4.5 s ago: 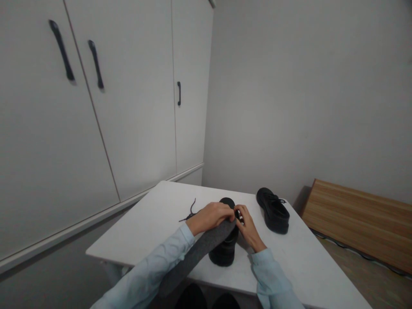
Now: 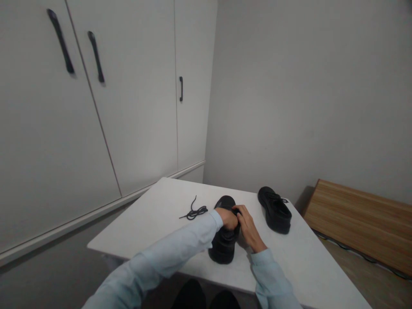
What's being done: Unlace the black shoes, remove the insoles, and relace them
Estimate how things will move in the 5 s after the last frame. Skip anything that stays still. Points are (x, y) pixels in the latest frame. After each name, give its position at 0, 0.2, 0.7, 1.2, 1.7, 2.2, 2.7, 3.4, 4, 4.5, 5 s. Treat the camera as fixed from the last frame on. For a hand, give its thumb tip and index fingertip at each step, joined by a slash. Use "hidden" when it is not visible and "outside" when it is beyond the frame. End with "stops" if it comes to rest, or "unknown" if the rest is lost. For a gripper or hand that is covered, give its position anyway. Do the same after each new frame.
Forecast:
black shoelace: (194, 211) (194, 211) (194, 211) (194, 211) (194, 211) (194, 211) (198, 212) (198, 211) (200, 211) (202, 211) (184, 215)
right hand: (238, 213)/(232, 210) (238, 213)/(232, 211) (238, 213)/(232, 209) (237, 213)/(232, 209) (237, 214)/(231, 209) (237, 214)/(230, 209) (236, 216)/(230, 208) (229, 211)/(224, 208) (228, 211)/(222, 206) (226, 208)/(223, 206) (227, 205)/(225, 207)

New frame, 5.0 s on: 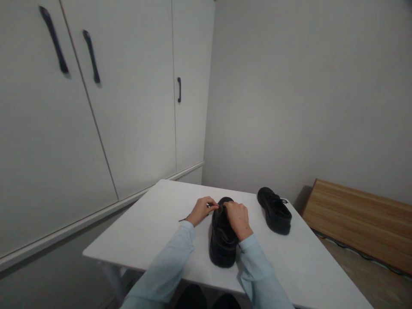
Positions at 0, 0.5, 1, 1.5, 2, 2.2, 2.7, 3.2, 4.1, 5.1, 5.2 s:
black shoelace: (185, 220) (187, 217) (189, 216) (204, 216) (189, 216) (193, 216) (197, 215) (198, 215) (197, 217) (201, 216) (202, 215)
left hand: (219, 206)/(218, 207) (220, 205)/(219, 208) (220, 203)/(222, 201) (227, 205)/(226, 206) (226, 204)/(227, 205) (234, 202)/(235, 202) (238, 211)/(239, 210) (239, 210)/(240, 208) (239, 211)/(242, 208) (185, 221)/(187, 217) (185, 217)/(187, 215)
right hand: (227, 207)/(225, 209) (227, 207)/(225, 208) (229, 205)/(227, 207) (233, 204)/(230, 206) (242, 209)/(239, 205) (244, 208)/(239, 207) (245, 208)/(240, 208) (244, 209)/(241, 209) (239, 211)/(242, 215) (252, 202)/(250, 206) (252, 201)/(250, 206)

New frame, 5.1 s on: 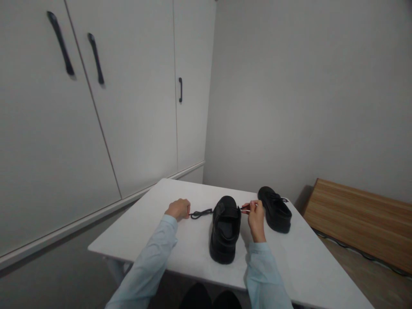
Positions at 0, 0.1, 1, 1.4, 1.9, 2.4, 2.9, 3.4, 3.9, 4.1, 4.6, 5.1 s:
black shoelace: (202, 213) (203, 212) (240, 207) (240, 206) (205, 212) (201, 212) (233, 197) (230, 179) (235, 168) (237, 163) (233, 160) (216, 176)
left hand: (186, 218)/(188, 215) (186, 214)/(188, 213) (234, 197)/(232, 196) (239, 204)/(236, 194) (242, 207)/(240, 206) (237, 199)/(235, 199) (234, 192)/(233, 193) (235, 166)/(234, 166) (240, 141)/(238, 144) (241, 129)/(239, 132) (237, 123)/(237, 125) (209, 153)/(209, 152)
right hand: (252, 200)/(250, 204) (252, 200)/(250, 204) (246, 199)/(245, 203) (244, 200)/(242, 204) (242, 200)/(241, 204) (232, 210)/(233, 201) (231, 211)/(231, 201) (230, 213)/(233, 201) (231, 213)/(233, 201) (231, 213)/(233, 202) (231, 213)/(233, 202) (232, 215)/(233, 196)

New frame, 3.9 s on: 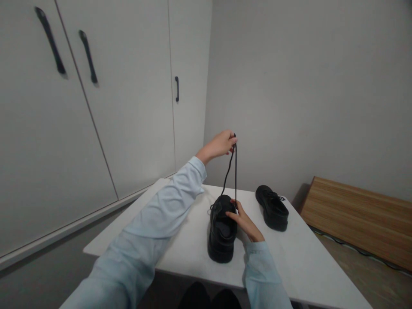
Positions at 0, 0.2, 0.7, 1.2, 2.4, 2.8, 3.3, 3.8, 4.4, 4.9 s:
black shoelace: (232, 167) (233, 162) (230, 159) (213, 175) (192, 210) (189, 209) (189, 209) (189, 209) (203, 216) (236, 202)
left hand: (236, 140)/(234, 143) (237, 128)/(235, 131) (233, 122)/(233, 124) (206, 152)/(206, 151) (216, 205)/(218, 206) (217, 206)/(217, 205) (216, 208)/(217, 207) (211, 208)/(216, 205) (207, 196)/(206, 194) (217, 204)/(214, 196)
right hand: (228, 212)/(230, 201) (228, 213)/(230, 201) (228, 213)/(230, 201) (229, 214)/(231, 195) (228, 215)/(222, 209) (228, 214)/(222, 204) (226, 213)/(221, 208) (225, 208)/(223, 209) (233, 200)/(233, 204) (254, 196)/(255, 198)

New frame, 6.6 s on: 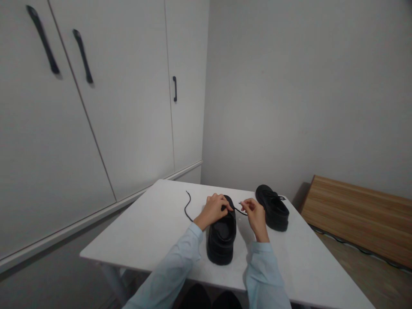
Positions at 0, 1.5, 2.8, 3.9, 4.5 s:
black shoelace: (239, 211) (188, 213) (207, 213) (197, 220) (189, 210)
left hand: (226, 210)/(232, 212) (231, 212)/(231, 210) (210, 175)/(208, 179) (219, 207)/(218, 210) (219, 211)/(221, 208)
right hand: (241, 202)/(242, 205) (233, 206)/(235, 207) (228, 217)/(229, 202) (224, 213)/(222, 213) (221, 213)/(220, 214)

